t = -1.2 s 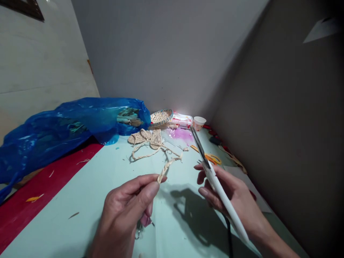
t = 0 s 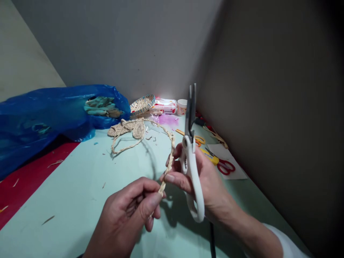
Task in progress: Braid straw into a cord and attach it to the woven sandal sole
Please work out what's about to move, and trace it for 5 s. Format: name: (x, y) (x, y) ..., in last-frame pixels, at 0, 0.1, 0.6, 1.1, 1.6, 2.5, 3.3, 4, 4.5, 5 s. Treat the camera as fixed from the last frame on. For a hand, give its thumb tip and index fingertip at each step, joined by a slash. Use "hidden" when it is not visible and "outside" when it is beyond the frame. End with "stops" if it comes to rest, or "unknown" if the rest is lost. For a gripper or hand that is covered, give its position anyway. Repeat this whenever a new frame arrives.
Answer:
white-handled scissors: (189, 145) (186, 146) (200, 134) (186, 143) (191, 140) (180, 171) (173, 174) stops
braided straw cord: (170, 165) (169, 163) (172, 157) (165, 162) (169, 162) (141, 155) (132, 154) (134, 155) (133, 153) (140, 155)
left hand: (164, 190)/(163, 201) (165, 191)/(162, 204) (167, 192)/(164, 193) (167, 189)/(163, 192) (166, 190)/(158, 210) (138, 179)/(140, 179) (134, 177)/(135, 182) (132, 177)/(134, 180) (129, 177)/(133, 172) (136, 180)/(141, 179)
right hand: (164, 178)/(177, 156) (164, 177)/(176, 157) (179, 157)/(185, 143) (165, 183)/(175, 156) (169, 174)/(178, 150) (186, 186)/(173, 166) (198, 176)/(171, 160) (194, 177)/(170, 163) (199, 184)/(168, 163) (197, 180)/(170, 163)

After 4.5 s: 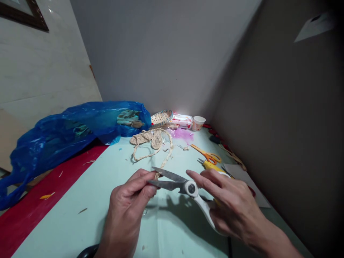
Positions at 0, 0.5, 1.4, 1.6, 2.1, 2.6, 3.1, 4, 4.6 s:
white-handled scissors: (191, 188) (193, 190) (211, 160) (213, 157) (221, 158) (201, 148) (209, 154) (189, 185) (187, 184)
braided straw cord: (164, 163) (170, 165) (184, 171) (193, 175) (202, 177) (183, 171) (167, 164) (163, 161) (163, 163)
left hand: (160, 182)/(163, 179) (166, 186)/(171, 186) (167, 182)/(173, 196) (180, 191)/(184, 212) (180, 203)/(193, 203) (174, 189)/(178, 211) (162, 179)/(170, 189) (159, 180)/(166, 183) (158, 180)/(166, 197)
right hand: (219, 202)/(190, 176) (217, 197)/(192, 176) (196, 174)/(198, 167) (197, 176)/(200, 164) (204, 178)/(203, 164) (185, 163)/(190, 156) (192, 171)/(194, 160) (208, 189)/(188, 166) (202, 186)/(187, 168)

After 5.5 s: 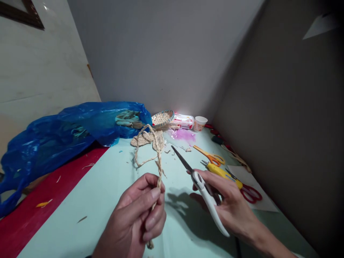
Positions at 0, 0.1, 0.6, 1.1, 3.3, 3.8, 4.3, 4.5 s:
white-handled scissors: (198, 179) (197, 182) (194, 192) (193, 192) (179, 186) (189, 180) (188, 184) (191, 181)
braided straw cord: (160, 171) (157, 169) (160, 167) (162, 168) hidden (164, 174) (172, 188) (167, 185)
left hand: (165, 184)/(163, 188) (161, 181)/(162, 183) (160, 189)/(159, 183) (165, 189)/(162, 186) unknown
right hand: (192, 195)/(190, 180) (194, 196)/(190, 181) (215, 206)/(188, 178) (215, 204)/(188, 176) (192, 211)/(182, 181) (186, 207)/(184, 183) (186, 201)/(181, 183) (188, 197)/(184, 180)

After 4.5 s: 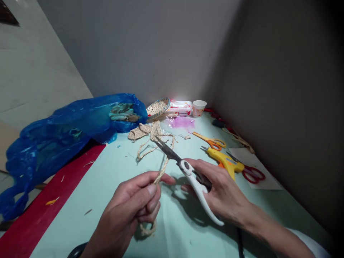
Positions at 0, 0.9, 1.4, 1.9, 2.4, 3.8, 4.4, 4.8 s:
white-handled scissors: (187, 168) (193, 163) (191, 166) (188, 171) (184, 171) (189, 174) (192, 175) (189, 176)
braided straw cord: (160, 176) (144, 167) (146, 169) (146, 171) (176, 172) (146, 167) (138, 167) (147, 170)
pink binder clip: hidden (154, 193) (153, 191) (150, 189) hidden (161, 214) stops
left hand: (159, 182)/(172, 183) (142, 169)/(151, 184) (148, 172)/(152, 174) (148, 169)/(154, 163) (177, 181)/(177, 167) (146, 172)/(152, 166) (139, 169)/(146, 166) (146, 173)/(152, 170)
right hand: (185, 185)/(180, 169) (186, 180)/(185, 164) (183, 184)/(182, 167) (182, 190)/(180, 172) (167, 204)/(174, 178) (211, 187)/(186, 161) (215, 178)/(191, 159) (210, 176)/(189, 160)

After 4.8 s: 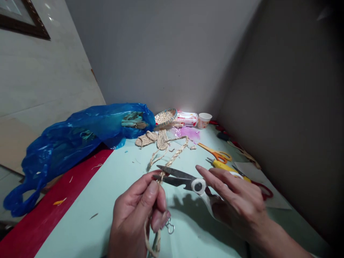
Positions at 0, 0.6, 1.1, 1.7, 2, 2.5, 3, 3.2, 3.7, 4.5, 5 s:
white-handled scissors: (198, 186) (199, 182) (220, 154) (234, 156) (230, 158) (223, 161) (201, 175) (198, 178) (204, 191) (198, 190) (199, 188)
braided straw cord: (162, 176) (163, 176) (196, 188) (208, 192) (207, 197) (202, 202) (189, 211) (186, 211) (165, 202) (169, 200) (174, 202)
left hand: (162, 178)/(166, 176) (165, 181)/(168, 180) (190, 198)/(185, 197) (209, 212)/(205, 216) (215, 221)/(203, 231) (202, 206)/(198, 206) (184, 187)/(186, 188) (185, 189)/(187, 188) (169, 181)/(167, 174) (170, 187)/(167, 176) (176, 188)/(176, 179)
right hand: (219, 188)/(199, 170) (209, 187)/(196, 174) (207, 172)/(205, 163) (217, 190)/(214, 163) (211, 186)/(211, 165) (207, 195)/(207, 170) (194, 220)/(191, 194) (192, 219)/(189, 194) (217, 201)/(199, 183) (221, 194)/(199, 173) (223, 201)/(198, 174)

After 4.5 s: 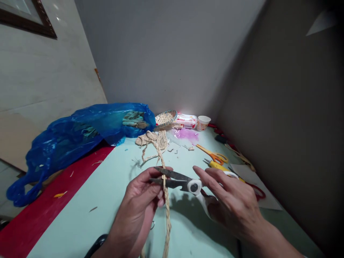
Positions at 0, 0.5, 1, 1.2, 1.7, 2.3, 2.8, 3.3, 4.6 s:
pink binder clip: (152, 225) (152, 225) (152, 225) (152, 225) (152, 225) (152, 225) (152, 225) (141, 232) (138, 237)
left hand: (167, 181)/(165, 172) (173, 182)/(174, 174) (174, 182)/(175, 173) (170, 178)/(172, 170) (170, 178)/(170, 172) (169, 180)/(171, 176) (167, 179)/(170, 168) (158, 173)/(156, 169) (155, 168)/(155, 177)
right hand: (215, 191)/(195, 171) (217, 198)/(194, 171) (213, 191)/(195, 173) (201, 192)/(188, 178) (205, 193)/(188, 172) (215, 191)/(194, 171) (196, 193)/(190, 183) (193, 194)/(190, 180) (215, 196)/(192, 178)

